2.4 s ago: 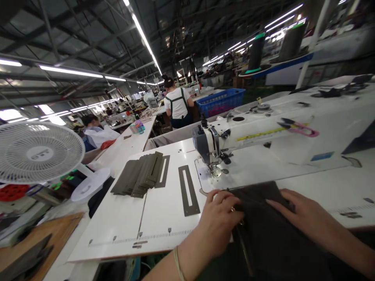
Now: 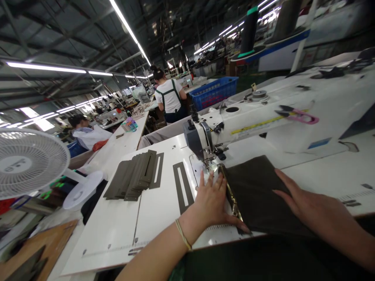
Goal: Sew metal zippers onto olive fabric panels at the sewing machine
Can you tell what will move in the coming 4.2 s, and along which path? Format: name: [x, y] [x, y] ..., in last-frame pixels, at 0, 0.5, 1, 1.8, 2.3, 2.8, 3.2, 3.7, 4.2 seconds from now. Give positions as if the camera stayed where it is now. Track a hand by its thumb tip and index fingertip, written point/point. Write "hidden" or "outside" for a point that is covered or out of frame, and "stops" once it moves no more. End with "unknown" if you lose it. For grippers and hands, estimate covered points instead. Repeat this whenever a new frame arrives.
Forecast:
slotted olive zipper facing strip: [183, 187] [183, 187] [183, 187] [202, 212] [209, 234] [236, 209] [234, 215] [226, 217] [221, 215]
left hand: [248, 227]/[229, 178] [249, 229]/[227, 175] [253, 241]/[237, 197] [208, 261]/[200, 206] [209, 239]/[206, 211] [212, 186]/[218, 181] [220, 193]/[225, 186] [215, 191]/[222, 183] [214, 190]/[225, 183]
right hand: [281, 190]/[279, 171] [246, 189]/[239, 171] [237, 187]/[228, 173] [233, 187]/[223, 175] [230, 186]/[219, 179] [233, 193]/[220, 180] [235, 193]/[223, 177] [227, 192]/[217, 177] [220, 193]/[216, 176]

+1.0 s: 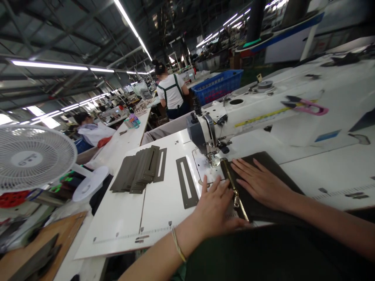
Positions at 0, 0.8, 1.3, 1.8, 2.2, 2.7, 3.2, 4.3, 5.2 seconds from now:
olive fabric panel with metal zipper: [258, 190] [255, 190] [255, 190] [258, 191] [258, 193] [260, 191] [259, 193] [258, 196] [247, 181]
slotted olive zipper facing strip: [187, 182] [204, 204] [211, 224] [237, 201] [235, 206] [228, 209] [223, 207] [229, 206] [229, 191]
left hand: [254, 229]/[239, 189] [210, 248]/[203, 197] [211, 228]/[208, 202] [215, 179]/[220, 174] [222, 185]/[227, 179] [217, 183]/[224, 176] [216, 183]/[227, 175] [218, 182]/[227, 178] [215, 171]/[217, 169]
right hand: [239, 180]/[231, 166] [235, 180]/[225, 168] [232, 179]/[221, 172] [235, 186]/[222, 173] [237, 185]/[225, 169] [229, 185]/[219, 170] [222, 186]/[219, 169] [231, 186]/[223, 171] [228, 176]/[215, 165]

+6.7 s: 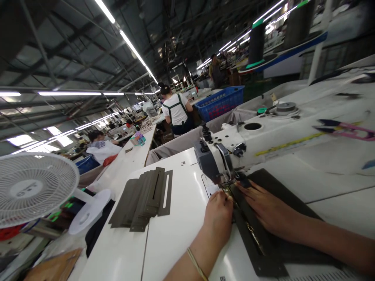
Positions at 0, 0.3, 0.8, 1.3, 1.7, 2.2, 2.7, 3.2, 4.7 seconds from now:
olive fabric panel with metal zipper: [274, 219] [275, 211] [278, 214] [280, 214] [274, 203] [267, 194] [263, 190] stops
slotted olive zipper facing strip: [250, 226] [243, 220] [242, 213] [244, 215] [241, 208] [238, 199] [234, 194] [237, 198] [241, 198]
left hand: [232, 203]/[234, 201] [226, 203]/[231, 200] [233, 219]/[238, 212] [239, 224]/[240, 214] [236, 214]/[238, 208] [227, 201]/[230, 200] [230, 215]/[234, 202] [225, 211]/[235, 204] [234, 213]/[239, 205]
right hand: [246, 204]/[229, 191] [264, 239]/[250, 229] [275, 256]/[253, 247] [279, 257]/[256, 251] [269, 243]/[251, 239] [256, 221]/[240, 220] [244, 209]/[237, 207] [239, 192]/[236, 195] [244, 198]/[237, 196]

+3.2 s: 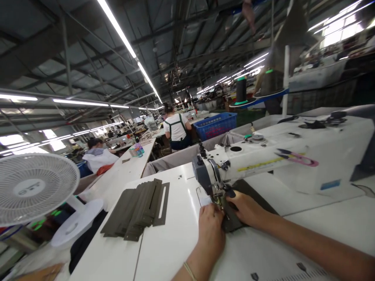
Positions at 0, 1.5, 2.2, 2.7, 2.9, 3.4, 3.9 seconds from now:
olive fabric panel with metal zipper: [247, 201] [248, 202] [251, 203] [248, 197] [244, 194] stops
slotted olive zipper facing strip: [227, 211] [231, 211] [230, 209] [227, 203] [225, 202] [224, 205] [223, 205]
left hand: [217, 223]/[226, 216] [224, 225]/[229, 217] [227, 227]/[232, 222] [224, 212]/[226, 213] [220, 210]/[222, 211] [221, 215]/[223, 215] [220, 211]/[221, 211]
right hand: [229, 206]/[227, 208] [234, 211]/[228, 210] [245, 232]/[233, 233] [237, 219]/[227, 221] [238, 216]/[228, 218] [235, 210]/[224, 208] [231, 205]/[224, 206]

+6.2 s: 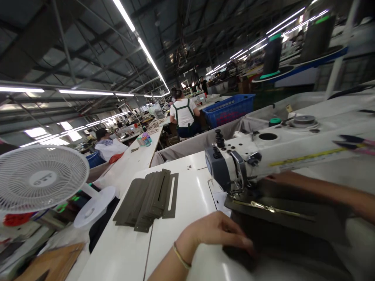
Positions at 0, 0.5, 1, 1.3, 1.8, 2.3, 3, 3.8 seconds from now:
olive fabric panel with metal zipper: [287, 234] [310, 239] [299, 248] [302, 226] [300, 227] [302, 228] [293, 221] [284, 222]
slotted olive zipper facing strip: [275, 211] [272, 199] [264, 202] [275, 192] [274, 193] [277, 192] [273, 190] [270, 192]
left hand: [252, 246]/[249, 245] [330, 271]/[326, 242] [234, 208]/[236, 202] [232, 202]/[236, 203] [240, 210]/[238, 208] [241, 206]/[239, 209] [239, 204]/[236, 207] [234, 205]/[233, 205]

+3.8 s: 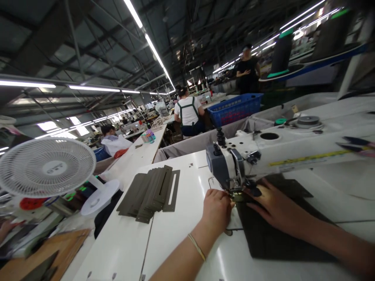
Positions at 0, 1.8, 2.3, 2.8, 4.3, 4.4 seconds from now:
olive fabric panel with metal zipper: [281, 221] [288, 247] [283, 232] [278, 230] [279, 234] [279, 233]
slotted olive zipper facing strip: [270, 191] [252, 240] [251, 231] [251, 230] [253, 237] [254, 237]
left hand: [233, 203]/[231, 203] [252, 266]/[255, 274] [240, 224]/[238, 218] [240, 223]/[238, 218] [239, 209]/[241, 208] [239, 208]/[241, 207]
right hand: [252, 199]/[243, 193] [284, 207]/[269, 198] [279, 181]/[267, 186] [279, 180]/[267, 186] [247, 207]/[236, 199] [247, 205]/[236, 198]

